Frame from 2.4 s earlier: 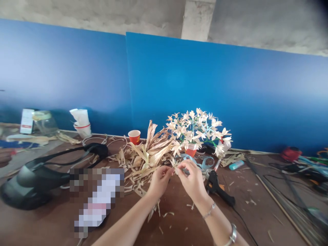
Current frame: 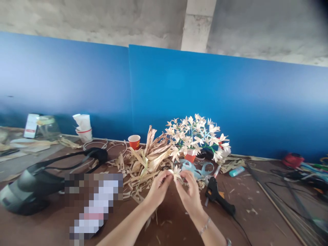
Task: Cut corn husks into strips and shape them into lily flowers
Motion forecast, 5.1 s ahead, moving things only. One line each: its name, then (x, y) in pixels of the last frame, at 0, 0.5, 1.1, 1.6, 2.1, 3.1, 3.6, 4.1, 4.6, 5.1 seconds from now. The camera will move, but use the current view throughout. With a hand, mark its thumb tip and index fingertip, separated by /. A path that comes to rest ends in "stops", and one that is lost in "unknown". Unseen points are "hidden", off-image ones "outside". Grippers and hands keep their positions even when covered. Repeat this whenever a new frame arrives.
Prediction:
left hand: (171, 175)/(173, 180) (175, 177)/(176, 186) (174, 177)/(174, 174) (175, 179)/(173, 179) (176, 181)/(173, 181) (176, 180)/(172, 178) (176, 180)/(173, 179) (175, 180)/(171, 181) stops
right hand: (178, 180)/(178, 178) (177, 179)/(174, 179) (179, 178)/(176, 180) (178, 180)/(175, 182) (178, 181)/(174, 183) (176, 180)/(173, 181) (174, 181)/(173, 184) (174, 181)/(172, 183) (178, 178)/(178, 184) (176, 179)/(177, 187)

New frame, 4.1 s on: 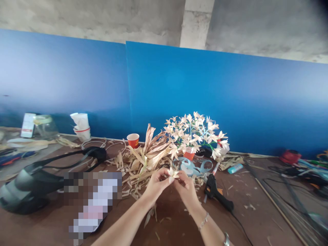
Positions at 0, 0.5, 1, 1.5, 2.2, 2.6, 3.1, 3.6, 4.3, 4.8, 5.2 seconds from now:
small corn husk lily flower: (173, 174) (172, 175) (172, 175) (164, 167) (152, 159) (153, 161) (156, 163) (155, 162) (158, 165) (155, 163) (154, 162)
black-handled scissors: hidden (163, 179) (163, 179) (163, 179) (169, 183) (176, 192) (178, 183) (177, 185) (175, 186) (177, 185) (174, 198)
left hand: (174, 178)/(170, 179) (173, 178)/(171, 177) (172, 178)/(171, 177) (166, 170)/(162, 172) (156, 162)/(153, 163) (157, 164)/(156, 165) (159, 166)/(159, 166) (159, 167)/(156, 167) (162, 169)/(158, 170) (159, 166)/(157, 166) (158, 166)/(156, 166)
right hand: (173, 179)/(171, 180) (177, 175)/(177, 181) (175, 177)/(176, 184) (170, 178)/(164, 178) (174, 187)/(173, 189) (179, 195)/(178, 195) (181, 188)/(182, 186) (180, 193)/(175, 182) (179, 191)/(172, 185) (181, 191)/(176, 182) (180, 203)/(174, 198)

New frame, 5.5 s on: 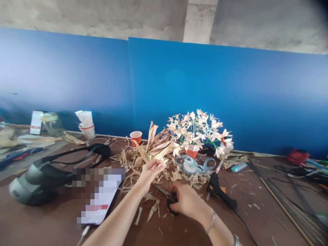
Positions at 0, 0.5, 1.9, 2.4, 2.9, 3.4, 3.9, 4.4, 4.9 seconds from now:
small corn husk lily flower: (162, 163) (173, 175) (177, 174) (175, 175) (177, 177) (177, 176) (177, 176) stops
left hand: (166, 166)/(162, 167) (169, 176)/(171, 174) (173, 175)/(174, 175) (170, 175)/(173, 176) (174, 177)/(176, 180) (175, 177)/(176, 179) (173, 176)/(175, 178) (170, 174)/(172, 175) (171, 174)/(170, 176)
right hand: (173, 208)/(172, 195) (179, 173)/(179, 181) (180, 175)/(182, 181) (178, 176)/(181, 181) (182, 175)/(181, 171) (181, 174)/(182, 179) (181, 173)/(182, 180) (177, 179)/(178, 183) (180, 177)/(180, 178)

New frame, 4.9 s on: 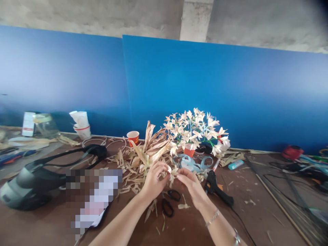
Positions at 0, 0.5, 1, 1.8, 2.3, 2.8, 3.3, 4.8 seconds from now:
left hand: (168, 173)/(168, 176) (168, 173)/(167, 175) (167, 174)/(167, 175) (174, 180)/(173, 180) (172, 178)/(174, 179) (170, 177)/(170, 177) (168, 174)/(169, 176) (169, 172)/(169, 169)
right hand: (177, 176)/(177, 177) (177, 179)/(178, 180) (174, 181)/(177, 184) (181, 171)/(178, 171) (179, 175)/(180, 178) (179, 174)/(179, 178) (177, 172)/(178, 178) (183, 169)/(183, 171)

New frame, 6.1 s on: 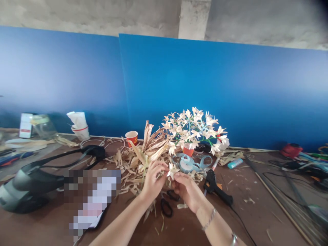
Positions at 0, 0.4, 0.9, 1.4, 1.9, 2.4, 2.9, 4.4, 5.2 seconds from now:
small corn husk lily flower: (172, 171) (173, 172) (173, 173) (173, 174) (173, 174) (175, 178) (176, 182) (173, 176) (171, 175)
left hand: (166, 172)/(168, 174) (170, 174)/(170, 175) (170, 174)/(170, 176) (171, 175)/(169, 176) (170, 175)/(169, 175) (172, 183)/(174, 184) (172, 186)/(174, 187) (170, 177)/(171, 179) (171, 176)/(169, 176)
right hand: (174, 177)/(173, 179) (177, 172)/(178, 177) (174, 178)/(175, 182) (174, 178)/(175, 181) (176, 174)/(177, 171) (178, 176)/(177, 178) (177, 178)/(177, 181) stops

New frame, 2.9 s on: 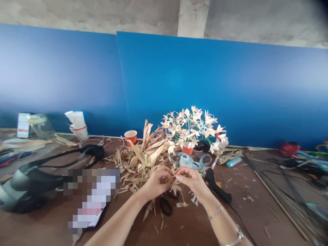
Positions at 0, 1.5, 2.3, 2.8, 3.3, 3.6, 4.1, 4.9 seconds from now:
small corn husk lily flower: (175, 180) (172, 175) (170, 174) (172, 177) (173, 177) (173, 182) (172, 185) (173, 179)
left hand: (172, 185)/(173, 186) (169, 175)/(170, 178) (170, 175)/(168, 174) (173, 178)/(170, 178) (173, 180)/(170, 180) (174, 185)/(172, 183) (174, 187)/(172, 185) (174, 182)/(170, 181)
right hand: (176, 177)/(176, 180) (177, 177)/(174, 179) (175, 174)/(176, 179) (177, 174)/(179, 179) (177, 174)/(176, 172) (175, 177)/(175, 179) (173, 178)/(173, 180) (175, 175)/(176, 179)

